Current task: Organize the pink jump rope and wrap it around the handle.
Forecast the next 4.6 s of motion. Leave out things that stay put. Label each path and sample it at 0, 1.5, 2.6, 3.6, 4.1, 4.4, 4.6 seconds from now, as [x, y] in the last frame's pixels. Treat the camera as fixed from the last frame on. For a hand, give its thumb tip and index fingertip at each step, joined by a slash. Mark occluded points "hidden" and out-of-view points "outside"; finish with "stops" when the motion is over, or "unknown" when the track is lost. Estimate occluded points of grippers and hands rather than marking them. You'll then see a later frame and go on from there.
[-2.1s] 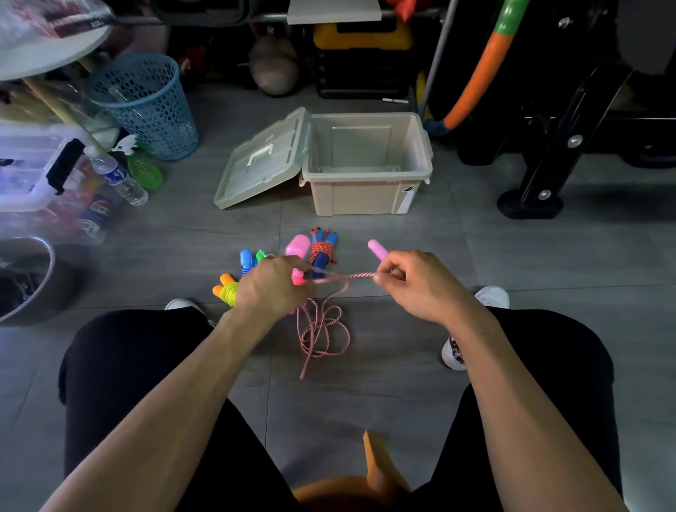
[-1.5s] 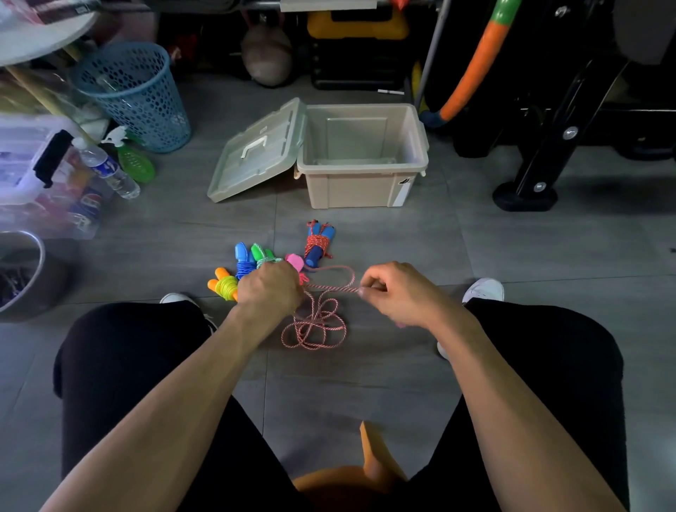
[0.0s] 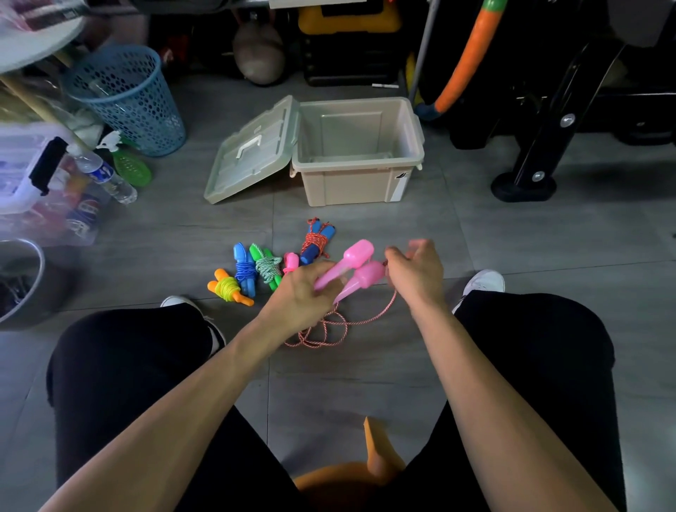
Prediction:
pink jump rope with striped cord: [344, 277] [294, 250] [308, 273] [357, 336] [335, 271] [300, 238] [294, 249]
left hand: [339, 277]/[343, 278] [309, 266]/[303, 268] [294, 272]/[270, 247] [333, 338]/[330, 326] [331, 299]/[323, 287] [317, 246]/[305, 265] [275, 233]/[290, 271]
right hand: [390, 250]/[397, 251] [356, 247]/[358, 267] [322, 316]/[339, 330] [359, 276]/[369, 273] [371, 265]/[373, 277] [359, 283]/[363, 296] [335, 305]/[355, 318]

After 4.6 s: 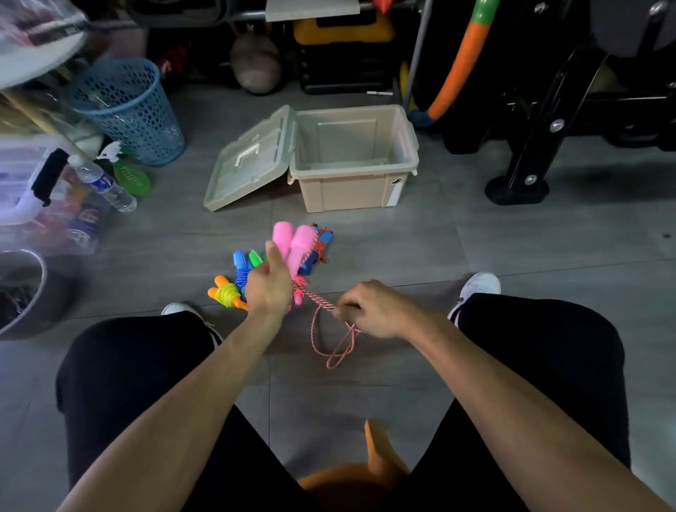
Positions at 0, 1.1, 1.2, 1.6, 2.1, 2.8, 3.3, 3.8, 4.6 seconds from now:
pink jump rope with striped cord: [294, 255] [357, 328] [352, 328] [342, 316] [316, 310] [351, 342] [325, 294] [333, 320] [335, 295]
left hand: [275, 240]/[290, 276] [334, 340]/[341, 307] [332, 344]/[347, 294] [327, 341]/[340, 300] [301, 324]/[291, 301] [331, 358]/[346, 306] [325, 314]/[311, 295] [344, 341]/[318, 313] [349, 316]/[334, 296]
right hand: [335, 309]/[354, 321] [358, 285]/[369, 287] [366, 288]/[377, 290] [372, 301]/[387, 315] [337, 317]/[362, 328] [376, 300]/[384, 302] [351, 327]/[371, 343] [346, 325]/[362, 341] [378, 288]/[391, 305]

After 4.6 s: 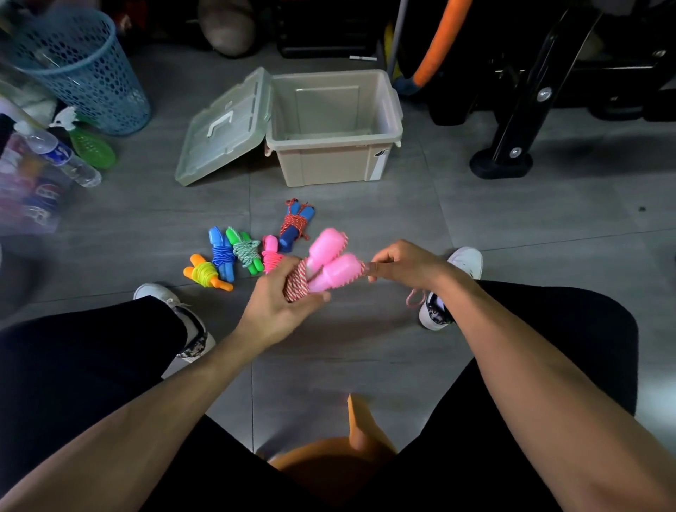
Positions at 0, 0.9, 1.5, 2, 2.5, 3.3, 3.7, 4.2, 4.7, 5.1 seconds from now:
pink jump rope with striped cord: [313, 272] [330, 304] [329, 304] [279, 253] [343, 314] [297, 233] [312, 273] [347, 308] [328, 270] [309, 240]
left hand: [327, 294]/[311, 273] [333, 321]/[321, 300] [330, 319]/[323, 300] [291, 254]/[272, 251] [339, 329]/[345, 287] [302, 253]/[295, 254] [296, 295]/[302, 256] [317, 311]/[337, 282] [325, 304]/[317, 253] [318, 262]/[306, 245]
right hand: [359, 264]/[371, 281] [336, 285]/[344, 297] [349, 269]/[362, 274] [331, 292]/[350, 305] [358, 264]/[371, 267] [340, 292]/[346, 306] [334, 292]/[350, 295] [332, 261]/[347, 262] [366, 257]/[374, 272] [340, 261]/[358, 278]

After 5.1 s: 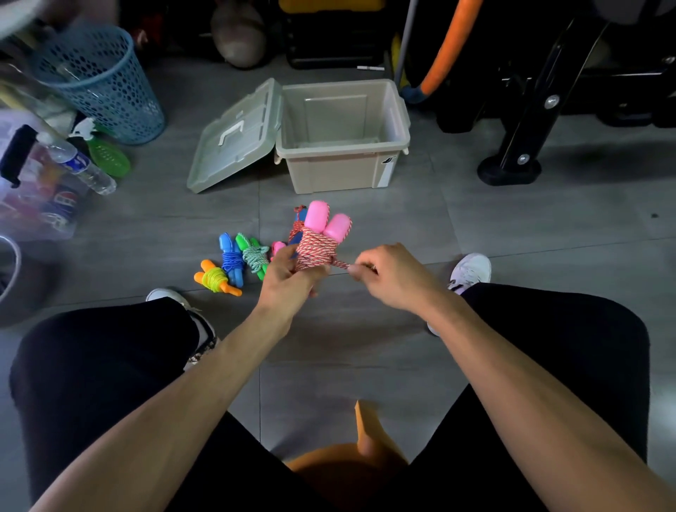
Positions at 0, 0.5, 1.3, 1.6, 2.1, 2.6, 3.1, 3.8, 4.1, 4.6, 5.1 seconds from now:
pink jump rope with striped cord: [318, 245] [333, 256] [308, 239] [333, 245] [332, 241] [331, 240] [321, 243] [324, 246] [330, 240] [327, 240] [334, 261]
left hand: [327, 267]/[316, 250] [344, 280]/[332, 252] [311, 262]/[307, 248] [333, 272]/[325, 244] [336, 270]/[325, 245] [333, 267]/[323, 241] [324, 263]/[305, 233] [337, 265]/[320, 216] [324, 239]/[330, 210] [327, 247]/[332, 225] [327, 249]/[334, 227]
right hand: [349, 267]/[366, 283] [357, 246]/[359, 260] [347, 251]/[358, 269] [351, 227]/[351, 233] [343, 225]/[374, 207] [346, 222]/[351, 217] [331, 242]/[331, 232] [341, 240]/[349, 245] [344, 234]/[347, 234] [346, 230]/[345, 231] [346, 228]/[350, 238]

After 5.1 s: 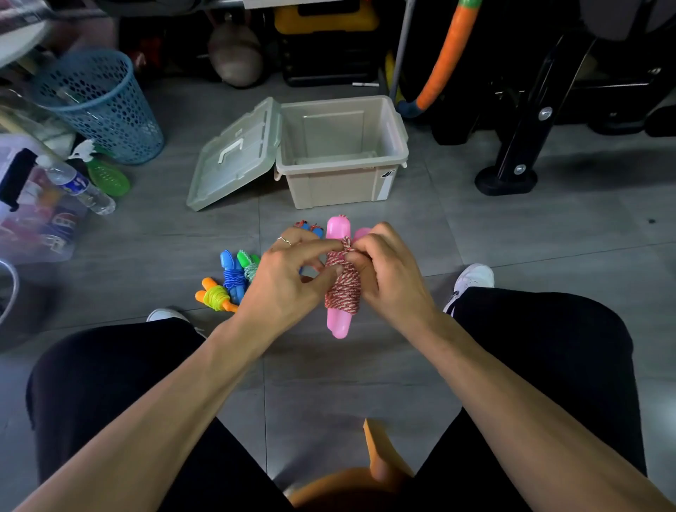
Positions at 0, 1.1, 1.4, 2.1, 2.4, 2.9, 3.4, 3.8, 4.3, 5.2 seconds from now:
pink jump rope with striped cord: [342, 280] [338, 289] [339, 289] [342, 287] [347, 287] [323, 266] [303, 290] [296, 286] [305, 291] [340, 235]
left hand: [335, 268]/[342, 246] [318, 264]/[325, 255] [324, 263]/[330, 248] [318, 257]/[326, 257] [325, 259]/[335, 266] [321, 253]/[320, 250] [298, 251]/[295, 257] [293, 252]/[288, 257] [307, 270]/[313, 266] [277, 252]/[284, 255]
right hand: [354, 247]/[358, 256] [346, 263]/[341, 253] [350, 262]/[343, 261] [353, 258]/[346, 262] [356, 258]/[348, 262] [335, 265]/[350, 257] [312, 280]/[329, 296] [321, 287]/[340, 302] [317, 293]/[323, 307] [348, 251]/[352, 223]

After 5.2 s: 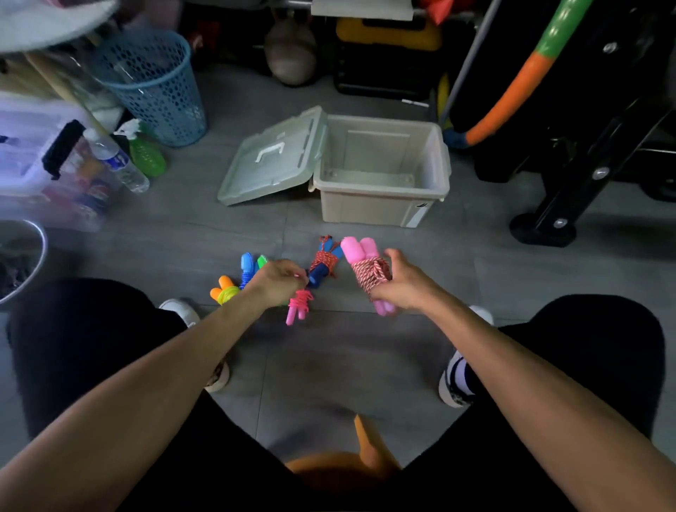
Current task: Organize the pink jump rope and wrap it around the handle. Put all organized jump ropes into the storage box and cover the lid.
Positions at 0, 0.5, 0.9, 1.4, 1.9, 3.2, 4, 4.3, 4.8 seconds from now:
pink jump rope with striped cord: [369, 273] [379, 275] [379, 271] [383, 253] [406, 196] [403, 186] stops
blue jump rope with red cord: [323, 262] [323, 262] [328, 253] [332, 234] [343, 168] [347, 184] stops
green jump rope: [262, 262] [262, 262] [262, 262] [262, 262] [262, 262] [262, 262] [272, 272] [271, 284] [280, 283]
hot pink jump rope: [300, 303] [300, 303] [300, 303] [300, 303] [300, 303] [300, 303] [300, 303] [297, 299] [333, 290]
left hand: [302, 280]/[309, 284] [301, 277]/[310, 276] [317, 261]/[313, 261] [342, 232]/[338, 241] [352, 150]/[356, 154] [302, 230]/[309, 225] [278, 273]/[253, 266] [271, 287]/[265, 283] [292, 286]/[278, 284]
right hand: [374, 294]/[382, 262] [379, 287]/[384, 278] [375, 262]/[384, 258] [388, 236]/[390, 241] [412, 173]/[417, 183] [345, 215]/[344, 210] [314, 288]/[316, 286] [288, 286]/[310, 284] [323, 283]/[331, 282]

